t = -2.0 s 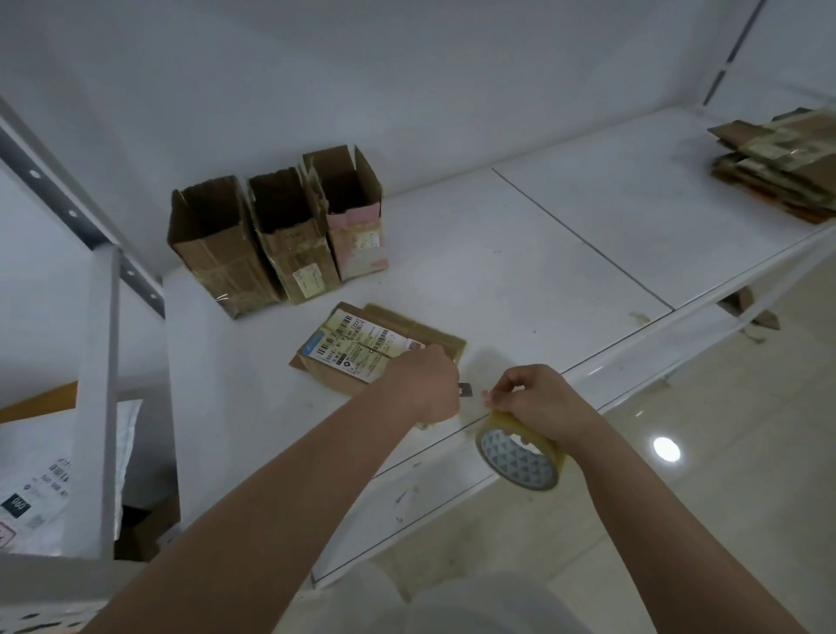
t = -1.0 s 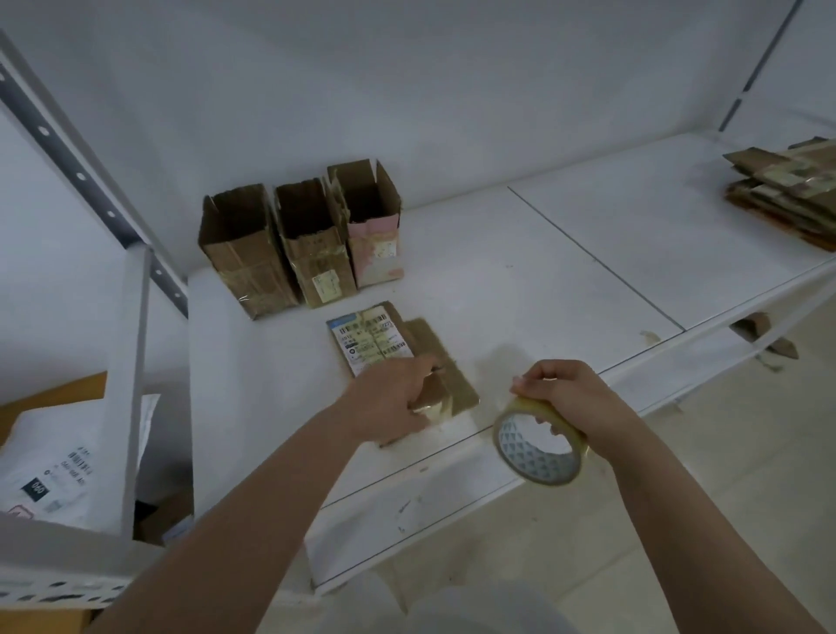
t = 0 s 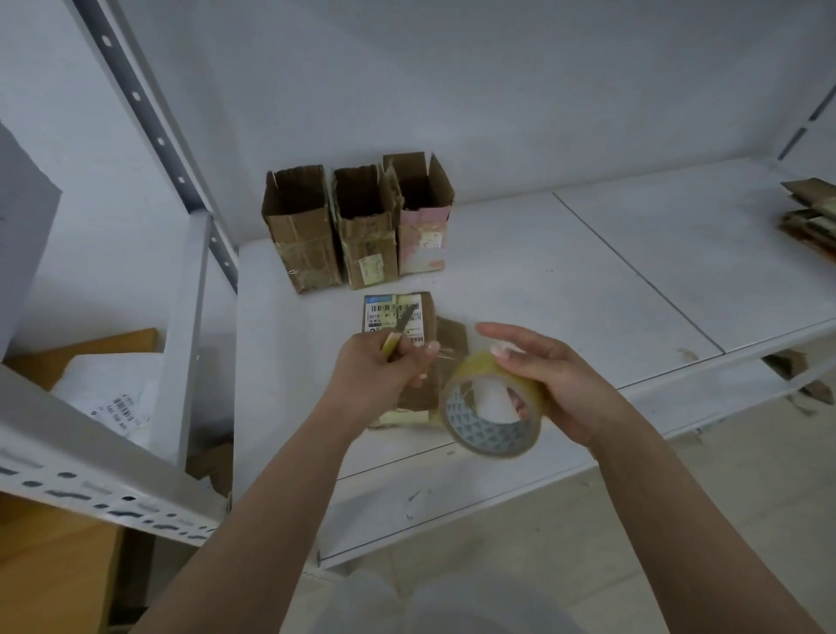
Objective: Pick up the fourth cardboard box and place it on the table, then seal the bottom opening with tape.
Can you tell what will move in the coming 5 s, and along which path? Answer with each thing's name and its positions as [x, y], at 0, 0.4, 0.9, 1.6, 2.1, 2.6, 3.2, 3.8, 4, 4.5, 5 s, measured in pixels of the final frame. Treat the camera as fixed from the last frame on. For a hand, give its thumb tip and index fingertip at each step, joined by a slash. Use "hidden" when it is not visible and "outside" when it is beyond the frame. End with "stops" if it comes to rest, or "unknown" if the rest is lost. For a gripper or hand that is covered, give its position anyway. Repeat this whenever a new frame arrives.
small cardboard box with shipping label: [406, 356] [406, 356] [406, 356] [406, 356] [406, 356] [406, 356] [406, 356] [406, 356] [406, 356] [416, 351] [439, 371]
roll of yellowish packing tape: [492, 408] [528, 415] [515, 429] [501, 428] [499, 430] [521, 425] [546, 431] [540, 451] [576, 461] [555, 442] [556, 404]
yellow utility knife: [395, 337] [313, 379] [331, 405] [351, 413] [311, 373] [451, 357] [465, 390] [453, 365] [438, 365] [446, 347] [454, 329]
left hand: [436, 344]/[415, 367] [336, 366]/[339, 400] [345, 390]/[341, 425] [356, 397]/[338, 416] [354, 382]/[322, 370] [444, 352]/[447, 384] [462, 382]/[444, 413] [452, 366]/[445, 398] [457, 376]/[438, 385] [463, 352]/[433, 349] [456, 359]/[452, 328]
right hand: [492, 352]/[469, 333] [474, 363]/[496, 364] [457, 385]/[487, 381] [452, 391]/[475, 382] [452, 391]/[474, 381] [464, 383]/[479, 383] [503, 393]/[498, 400] [491, 397]/[504, 413] [544, 408]/[549, 425] [523, 379]/[529, 397] [543, 337]/[544, 357]

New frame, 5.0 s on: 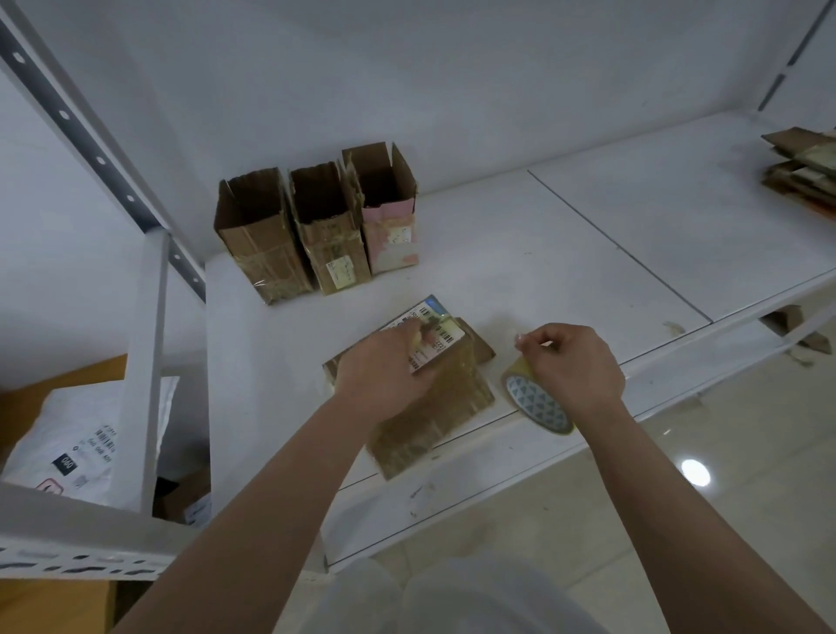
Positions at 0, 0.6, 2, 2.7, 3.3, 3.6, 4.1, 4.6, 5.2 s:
small cardboard box with shipping label: [415, 374] [398, 391] [425, 360] stops
roll of yellowish packing tape: [538, 397] [541, 396] [510, 423] [531, 431] [516, 431] [514, 430] [511, 434] [516, 429] [555, 436]
yellow utility knife: [426, 329] [460, 335] [441, 349] [334, 348] [336, 373] [357, 394] [397, 320] [450, 340] [483, 387]
left hand: [430, 361]/[424, 328] [484, 354]/[435, 319] [492, 349]/[467, 362] [363, 343]/[353, 367] [359, 368]/[348, 395] [373, 382]/[354, 405] [411, 311]/[419, 338] [452, 340]/[449, 376] [486, 378]/[456, 410]
right hand: [519, 329]/[522, 349] [526, 326]/[527, 346] [483, 345]/[477, 368] [477, 370]/[503, 378] [460, 372]/[489, 380] [459, 374]/[483, 381] [457, 373]/[483, 383] [488, 389]/[490, 389] [508, 391]/[514, 399]

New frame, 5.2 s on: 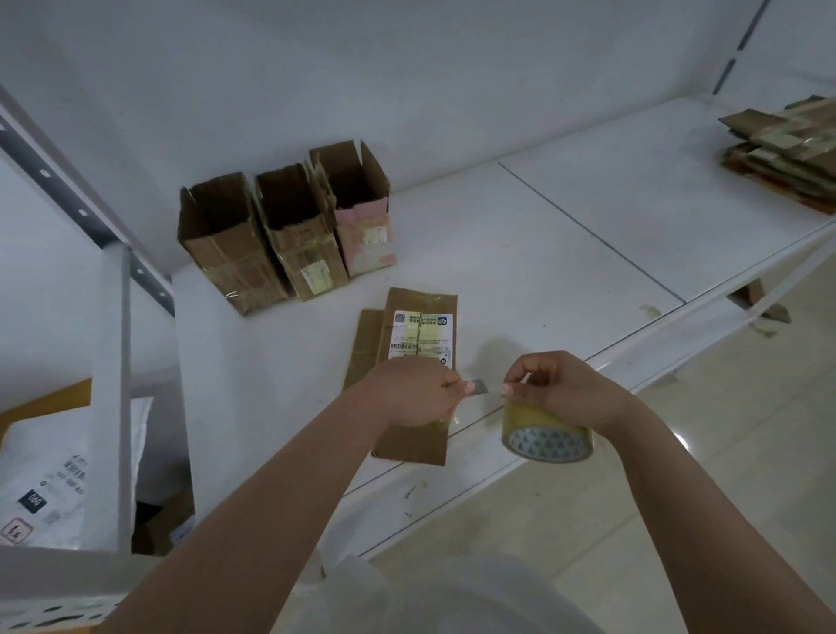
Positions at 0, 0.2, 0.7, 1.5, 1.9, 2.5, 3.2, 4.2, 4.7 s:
small cardboard box with shipping label: [411, 356] [411, 356] [411, 356] [411, 356] [411, 356] [411, 356] [412, 370] [421, 322] [436, 363]
roll of yellowish packing tape: [546, 430] [546, 438] [547, 460] [555, 422] [532, 376] [516, 338] [537, 348] stops
yellow utility knife: [472, 387] [481, 392] [465, 369] [460, 344] [469, 334] [301, 355] [280, 434] stops
left hand: [473, 377]/[445, 412] [484, 380]/[451, 404] [464, 359]/[446, 397] [511, 340]/[479, 353] [511, 336]/[506, 349] [332, 347]/[330, 354] [407, 388]/[395, 363] [400, 320]/[373, 278] [372, 312]/[404, 271]
right hand: [495, 387]/[502, 395] [492, 388]/[505, 399] [509, 399]/[518, 413] [517, 349]/[522, 364] [510, 309]/[516, 324] [524, 296]/[531, 293] [448, 378]/[446, 385] [449, 307]/[459, 307] [461, 322]/[478, 344]

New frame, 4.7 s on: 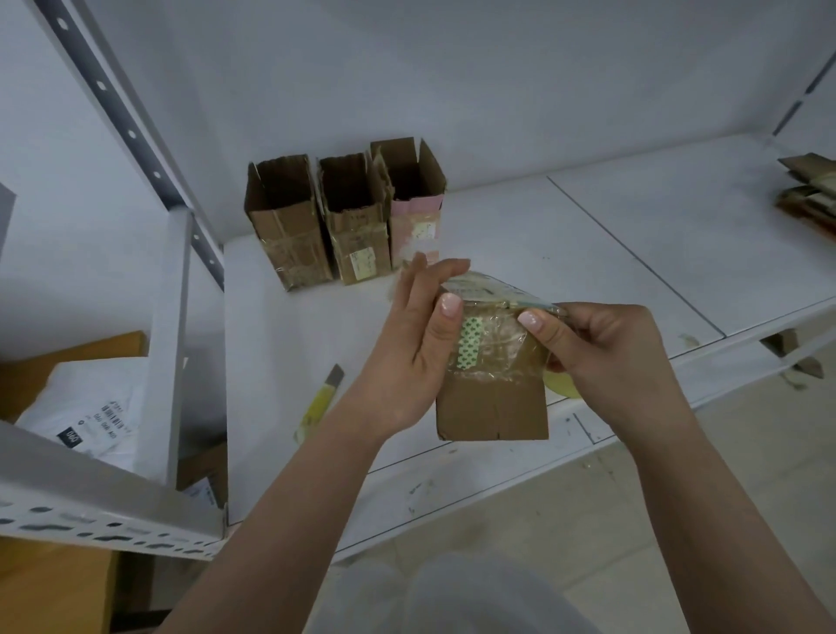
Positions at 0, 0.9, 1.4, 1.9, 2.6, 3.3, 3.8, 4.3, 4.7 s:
small cardboard box with shipping label: [494, 350] [491, 370] [491, 389] [474, 376] [430, 406] [451, 333] [445, 336] [467, 304] [457, 307]
left hand: [449, 291]/[469, 262] [426, 297]/[452, 296] [434, 313]/[454, 316] [437, 333]/[449, 318] [427, 340]/[443, 332] [407, 321]/[431, 313] [431, 395]/[417, 345] [446, 345]/[430, 299] [406, 283]/[421, 245]
right hand: [522, 315]/[527, 342] [585, 289]/[529, 249] [551, 320]/[502, 291] [544, 317]/[500, 313] [477, 436]/[448, 311] [463, 347]/[467, 328] [433, 393]/[472, 336] [469, 350]/[493, 316] [467, 334]/[479, 317]

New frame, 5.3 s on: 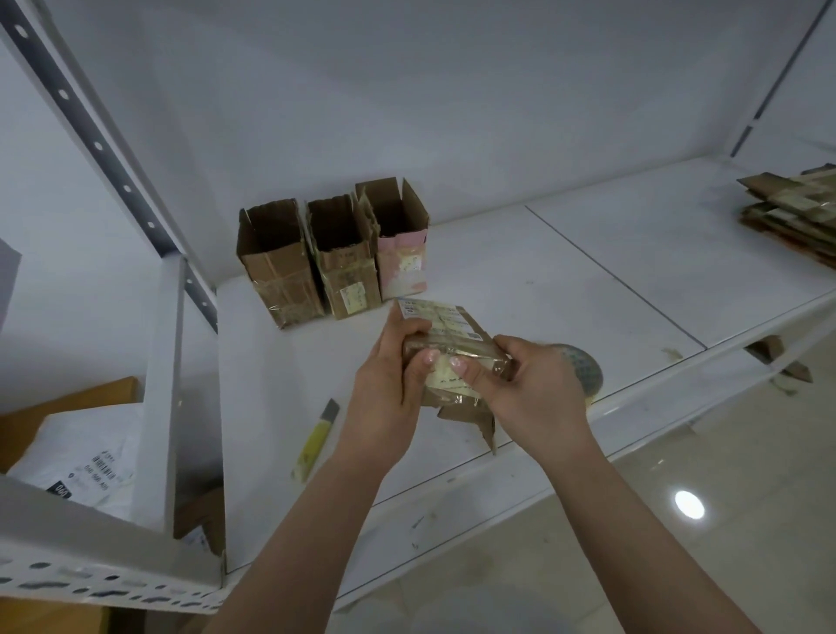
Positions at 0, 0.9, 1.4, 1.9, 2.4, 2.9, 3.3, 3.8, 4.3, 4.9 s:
small cardboard box with shipping label: [452, 359] [459, 352] [455, 352] [454, 359] [414, 344] [459, 345] [460, 352] [449, 376] [461, 379] [447, 382]
left hand: [430, 342]/[429, 325] [408, 316]/[424, 313] [419, 326]/[432, 313] [424, 343]/[435, 329] [369, 291]/[383, 291] [320, 272]/[337, 266] [438, 360]/[406, 290] [378, 290]/[368, 319] [445, 381]/[398, 386] [406, 371]/[390, 401]
right hand: [449, 353]/[470, 359] [522, 312]/[484, 284] [506, 321]/[484, 298] [491, 337]/[475, 306] [514, 347]/[497, 297] [506, 345]/[513, 326] [512, 349]/[520, 340] [499, 356]/[512, 345] [494, 370]/[509, 367] [482, 391]/[502, 391]

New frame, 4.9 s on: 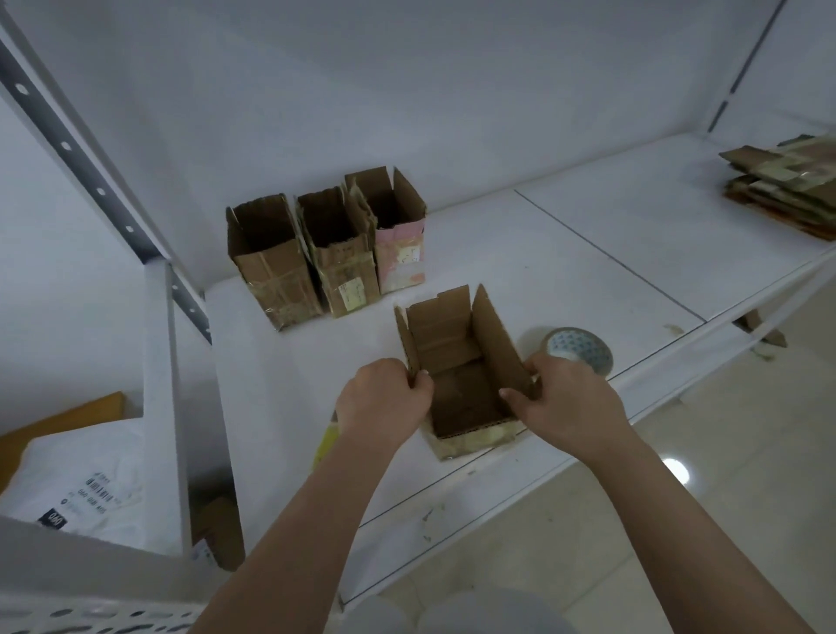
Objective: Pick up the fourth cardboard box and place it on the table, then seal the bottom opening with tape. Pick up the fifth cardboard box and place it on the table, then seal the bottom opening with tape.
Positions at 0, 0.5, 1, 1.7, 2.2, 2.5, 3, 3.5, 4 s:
small cardboard box with shipping label: [464, 374] [495, 291] [485, 242] [446, 225] [447, 229] [447, 229] [447, 229] hidden hidden
left hand: [419, 365]/[405, 397] [440, 259]/[429, 310] [395, 233]/[385, 214] [388, 231]/[383, 217] [487, 284]/[480, 261] [567, 312]/[564, 288] outside outside [821, 193]/[820, 189]
right hand: [499, 380]/[519, 379] [545, 290]/[556, 298] [518, 246]/[530, 248] [479, 243]/[474, 234] [528, 278]/[528, 257] [606, 312]/[606, 293] outside outside outside

